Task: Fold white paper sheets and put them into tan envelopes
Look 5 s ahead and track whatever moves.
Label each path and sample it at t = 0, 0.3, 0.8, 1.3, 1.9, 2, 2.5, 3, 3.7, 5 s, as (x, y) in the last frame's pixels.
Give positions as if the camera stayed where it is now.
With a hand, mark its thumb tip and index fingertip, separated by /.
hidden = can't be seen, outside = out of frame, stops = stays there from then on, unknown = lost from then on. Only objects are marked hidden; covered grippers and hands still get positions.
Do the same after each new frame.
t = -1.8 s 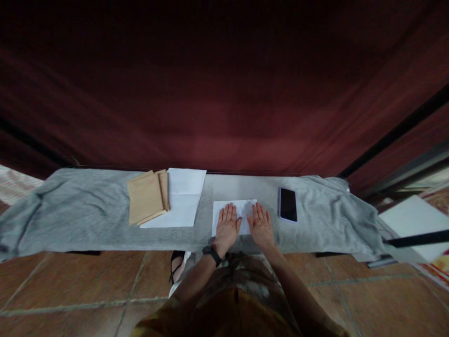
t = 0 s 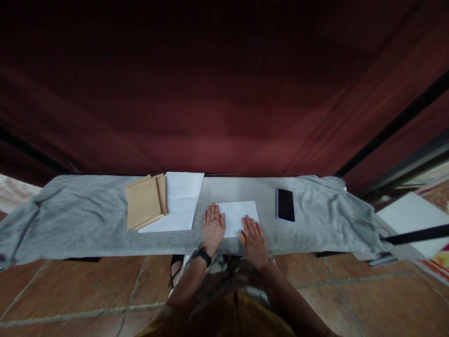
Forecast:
left hand: (221, 217)/(217, 206) (237, 237)/(235, 220) (228, 245)/(222, 227) (240, 251)/(236, 230) (241, 256)/(236, 232) (241, 254)/(236, 232) (225, 236)/(229, 225) (227, 236)/(232, 226) (230, 226)/(230, 214) (224, 215)/(217, 203)
right hand: (241, 234)/(242, 220) (246, 235)/(248, 220) (251, 237)/(255, 222) (238, 244)/(236, 227) (247, 243)/(248, 225) (249, 242)/(251, 225) (250, 239)/(252, 224) (242, 231)/(243, 217) (237, 220)/(238, 210) (237, 222)/(242, 208)

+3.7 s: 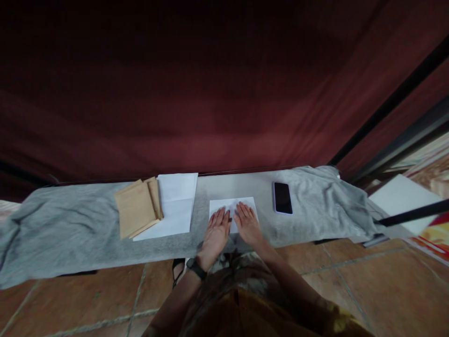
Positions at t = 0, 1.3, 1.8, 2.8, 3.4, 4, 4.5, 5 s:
left hand: (228, 224)/(228, 212) (221, 214)/(214, 202) (221, 213)/(212, 204) (226, 218)/(217, 207) (225, 219)/(217, 208) (226, 218)/(217, 207) (237, 216)/(230, 204) (231, 225)/(228, 212)
right hand: (236, 217)/(235, 207) (236, 219)/(239, 205) (245, 222)/(249, 208) (245, 221)/(250, 209) (230, 215)/(231, 203) (243, 214)/(246, 202) stops

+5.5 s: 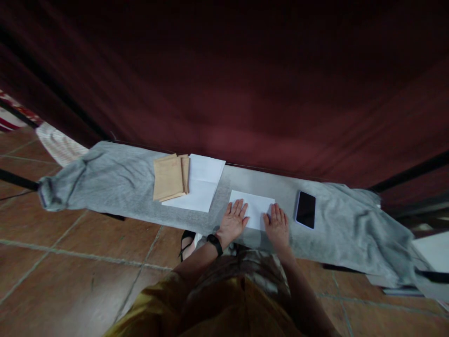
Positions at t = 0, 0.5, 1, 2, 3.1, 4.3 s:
left hand: (247, 218)/(247, 205) (246, 218)/(246, 206) (246, 221)/(249, 209) (232, 227)/(243, 222) (238, 207)/(236, 198) (249, 216)/(251, 207)
right hand: (266, 216)/(273, 206) (273, 221)/(274, 215) (271, 222)/(271, 225) (271, 234)/(269, 226) (265, 211)/(267, 207) (264, 205)/(268, 201)

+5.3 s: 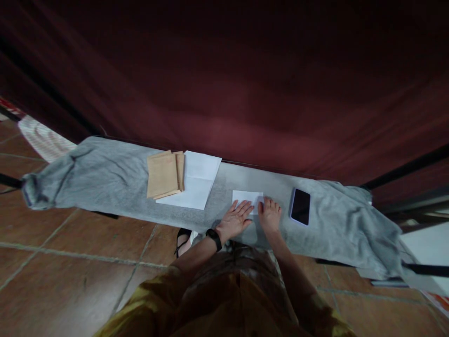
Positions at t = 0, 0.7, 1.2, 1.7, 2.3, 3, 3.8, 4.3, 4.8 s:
left hand: (251, 222)/(253, 209) (249, 220)/(252, 208) (244, 219)/(241, 202) (249, 208)/(245, 194) (244, 206)/(241, 193) (240, 206)/(234, 193) (252, 222)/(252, 205) stops
right hand: (262, 204)/(264, 200) (250, 219)/(253, 206) (254, 221)/(259, 208) (255, 221)/(259, 208) (247, 204)/(247, 195) (256, 210)/(261, 198) (257, 210)/(262, 198) (254, 219)/(255, 206) (255, 221)/(260, 207)

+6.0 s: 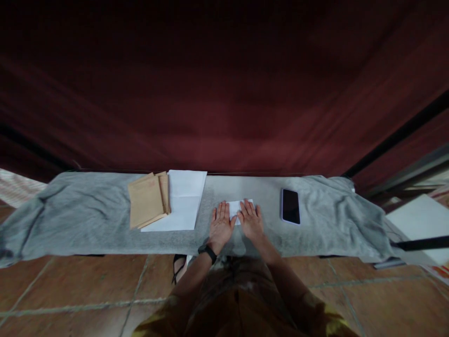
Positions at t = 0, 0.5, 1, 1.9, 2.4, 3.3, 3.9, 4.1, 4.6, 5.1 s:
folded white paper sheet: (236, 211) (236, 212) (238, 211) (237, 217) (240, 201) (233, 215) stops
left hand: (234, 218)/(229, 204) (231, 215)/(225, 203) (233, 212)/(232, 202) (231, 207)/(231, 208) (231, 208)/(232, 207) (231, 229)/(235, 226) (234, 221)/(233, 207) (231, 221)/(234, 208) (225, 219)/(222, 206) (231, 220)/(228, 207)
right hand: (240, 214)/(240, 204) (243, 214)/(246, 203) (243, 214)/(246, 203) (246, 214)/(248, 204) (264, 211)/(262, 202) (237, 221)/(236, 211) (239, 217)/(235, 209) (233, 217)/(232, 208) (239, 218)/(242, 206) (242, 218)/(246, 207)

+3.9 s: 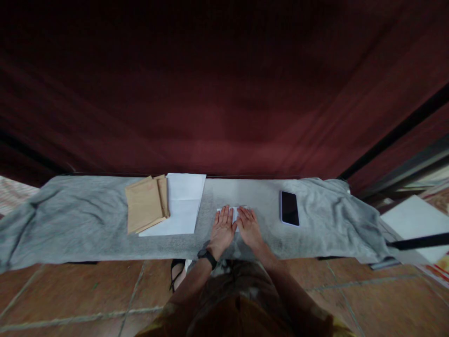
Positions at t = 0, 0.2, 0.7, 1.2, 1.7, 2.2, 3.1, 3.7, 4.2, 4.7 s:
left hand: (234, 224)/(233, 210) (231, 224)/(234, 211) (225, 222)/(222, 209) (231, 223)/(228, 210) (231, 228)/(232, 214) (229, 226)/(227, 213) (233, 239)/(229, 223) (230, 243)/(228, 228) (234, 241)/(230, 225) (242, 227)/(237, 214)
right hand: (239, 220)/(235, 211) (233, 220)/(232, 211) (239, 221)/(242, 209) (242, 221)/(246, 209) (233, 220)/(235, 209) (235, 223)/(237, 211) (242, 226)/(245, 213) (222, 224)/(219, 216) (239, 224)/(240, 212) (244, 228)/(243, 215)

